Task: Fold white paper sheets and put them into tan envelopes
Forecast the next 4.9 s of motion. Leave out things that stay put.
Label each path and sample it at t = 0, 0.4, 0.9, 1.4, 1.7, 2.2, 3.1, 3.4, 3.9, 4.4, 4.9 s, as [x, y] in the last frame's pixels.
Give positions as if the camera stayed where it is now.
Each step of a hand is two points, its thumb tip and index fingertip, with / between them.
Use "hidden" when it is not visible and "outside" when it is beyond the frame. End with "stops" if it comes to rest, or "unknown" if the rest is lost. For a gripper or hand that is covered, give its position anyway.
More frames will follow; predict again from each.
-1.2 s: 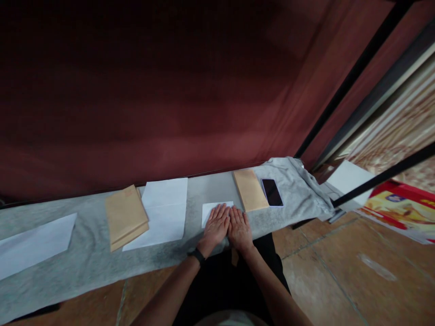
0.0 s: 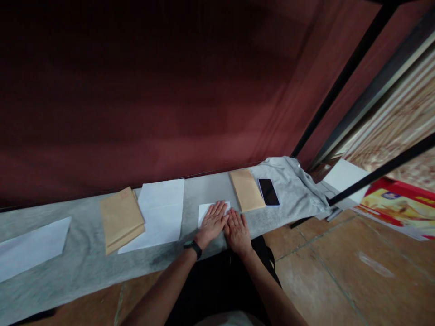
left hand: [226, 217]/[227, 206] [216, 224]/[218, 211] [212, 220]/[208, 208] [211, 223]/[207, 209] [212, 227]/[209, 213] [222, 218]/[221, 207] [213, 227]/[211, 212] [209, 228]/[211, 216] [203, 214]/[203, 217] [200, 216]/[198, 206] [213, 218]/[212, 208]
right hand: [226, 225]/[227, 214] [221, 222]/[222, 211] [221, 219]/[224, 206] [226, 233]/[227, 218] [227, 236]/[228, 220] [227, 235]/[228, 220] [220, 221]/[222, 208] [220, 223]/[222, 209] [228, 215]/[224, 213] [229, 209]/[229, 200] [219, 225]/[218, 212]

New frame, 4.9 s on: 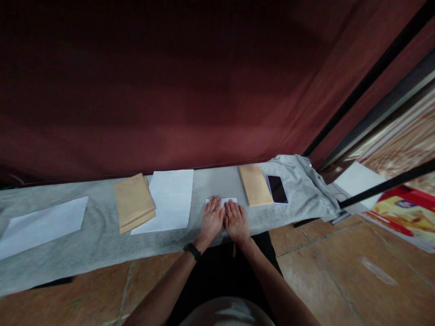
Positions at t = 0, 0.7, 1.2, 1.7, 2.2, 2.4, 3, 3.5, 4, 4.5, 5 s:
left hand: [220, 210]/[220, 200] [218, 213]/[211, 200] [227, 213]/[225, 200] [215, 215]/[214, 202] [214, 217]/[208, 204] [214, 214]/[210, 203] [217, 201]/[220, 200] [216, 217]/[222, 215] [225, 218]/[229, 208] [225, 213]/[225, 201] [222, 212]/[217, 199]
right hand: [226, 216]/[226, 204] [230, 220]/[235, 207] [234, 220]/[235, 208] [220, 213]/[222, 202] [229, 217]/[234, 204] [229, 217]/[235, 204] [232, 218]/[237, 204] [243, 216]/[242, 204] [231, 223]/[228, 212] [231, 218]/[230, 208] [228, 212]/[232, 200]

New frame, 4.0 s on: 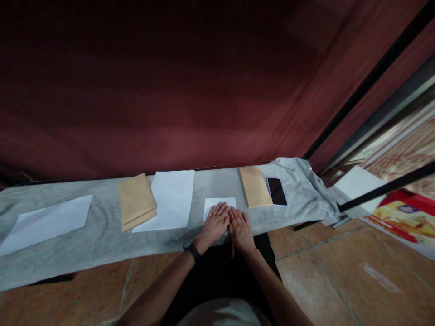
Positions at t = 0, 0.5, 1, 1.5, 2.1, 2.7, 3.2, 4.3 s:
left hand: [225, 218]/[229, 209] [225, 213]/[225, 202] [222, 213]/[217, 200] [221, 213]/[220, 201] [226, 213]/[226, 201] [217, 212]/[215, 200] [229, 211]/[232, 201] [220, 216]/[217, 202]
right hand: [230, 224]/[228, 212] [230, 219]/[229, 209] [227, 212]/[231, 201] [228, 225]/[229, 212] [230, 224]/[230, 212] [229, 216]/[232, 203] [231, 219]/[231, 208] [247, 231]/[240, 217]

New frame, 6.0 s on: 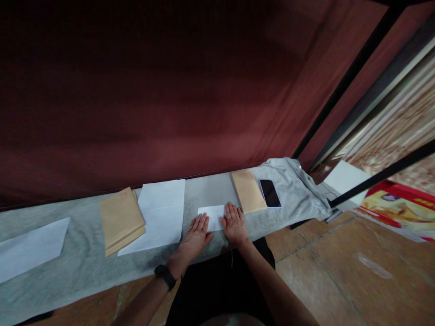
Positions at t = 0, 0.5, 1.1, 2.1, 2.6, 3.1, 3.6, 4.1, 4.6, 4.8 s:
left hand: [210, 234]/[209, 218] [204, 222]/[207, 223] [203, 222]/[198, 209] [218, 229]/[219, 214] [214, 227]/[209, 213] [211, 227]/[206, 214] [208, 233]/[203, 219] [208, 233]/[204, 218] [216, 219]/[217, 209] [215, 215]/[216, 210]
right hand: [223, 218]/[226, 206] [231, 215]/[226, 209] [232, 221]/[228, 219] [219, 221]/[216, 214] [217, 224]/[220, 211] [223, 227]/[227, 213] [226, 228]/[229, 214] [221, 240]/[222, 224] stops

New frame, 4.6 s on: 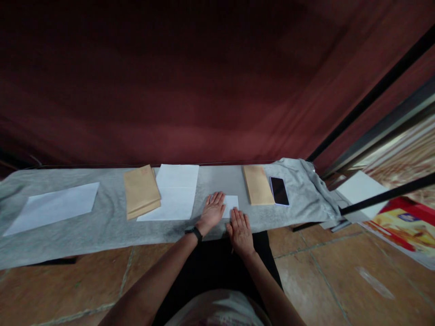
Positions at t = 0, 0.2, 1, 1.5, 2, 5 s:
tan envelope: [141, 189] [141, 189] [141, 189] [141, 189] [141, 189] [194, 217]
left hand: [224, 206]/[226, 197] [223, 202]/[224, 197] [223, 221]/[227, 219] [232, 219]/[235, 207] [233, 219]/[237, 207] [204, 228]/[201, 228]
right hand: [229, 225]/[231, 212] [229, 225]/[231, 211] [237, 220]/[236, 209] [236, 220]/[235, 209] [229, 212]/[229, 201] [216, 225]/[213, 223]

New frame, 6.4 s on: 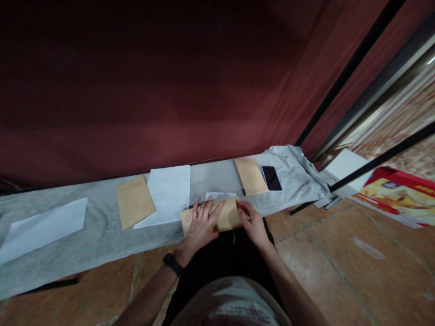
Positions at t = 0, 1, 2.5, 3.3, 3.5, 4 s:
folded white paper: [222, 197] [222, 197] [225, 190] [228, 202] [230, 207] [230, 207]
tan envelope: [211, 218] [208, 224] [171, 233] [185, 225] [185, 224] [189, 223]
left hand: [215, 229]/[221, 205] [206, 236]/[214, 211] [177, 242]/[168, 220] [192, 236]/[186, 210] [192, 236]/[187, 210] [195, 237]/[190, 208]

